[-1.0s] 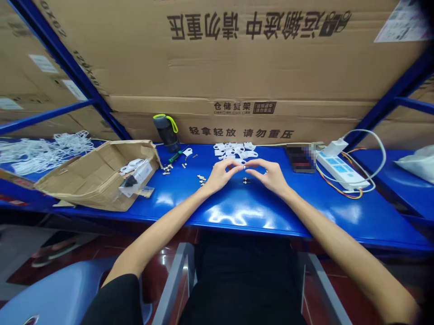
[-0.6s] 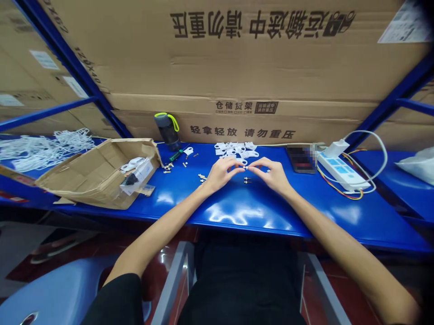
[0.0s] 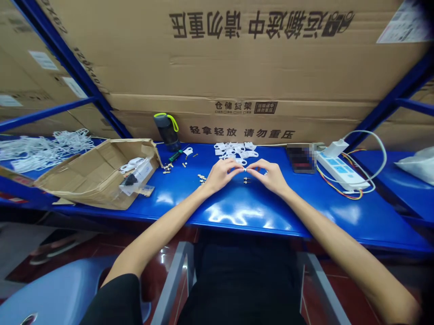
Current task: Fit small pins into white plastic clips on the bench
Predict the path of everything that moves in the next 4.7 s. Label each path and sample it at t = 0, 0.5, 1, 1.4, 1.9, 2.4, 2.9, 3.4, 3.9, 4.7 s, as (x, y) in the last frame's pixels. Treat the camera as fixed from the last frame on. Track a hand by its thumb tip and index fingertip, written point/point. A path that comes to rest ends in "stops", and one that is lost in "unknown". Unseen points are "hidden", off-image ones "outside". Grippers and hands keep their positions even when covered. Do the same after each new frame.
small brass pin: hidden hidden hidden hidden hidden hidden hidden (223, 170) (233, 171) (243, 171)
small white plastic clip: hidden hidden hidden hidden hidden (266, 174) (265, 174) (265, 174) (263, 175) (246, 172)
left hand: (243, 170)/(243, 170) (243, 171)/(243, 171) (239, 171)/(241, 170) (238, 172)/(242, 171) (227, 165)/(232, 164) (223, 168)/(221, 167) (223, 168)/(223, 171) (221, 169)/(220, 171) (233, 169)/(231, 172) (242, 172)/(243, 170)
right hand: (248, 170)/(246, 171) (248, 171)/(247, 173) (249, 174)/(248, 176) (249, 174)/(248, 176) (253, 171)/(251, 173) (266, 169)/(265, 170) (267, 174)/(267, 175) (266, 174)/(264, 174) (264, 174)/(264, 174) (248, 172)/(247, 174)

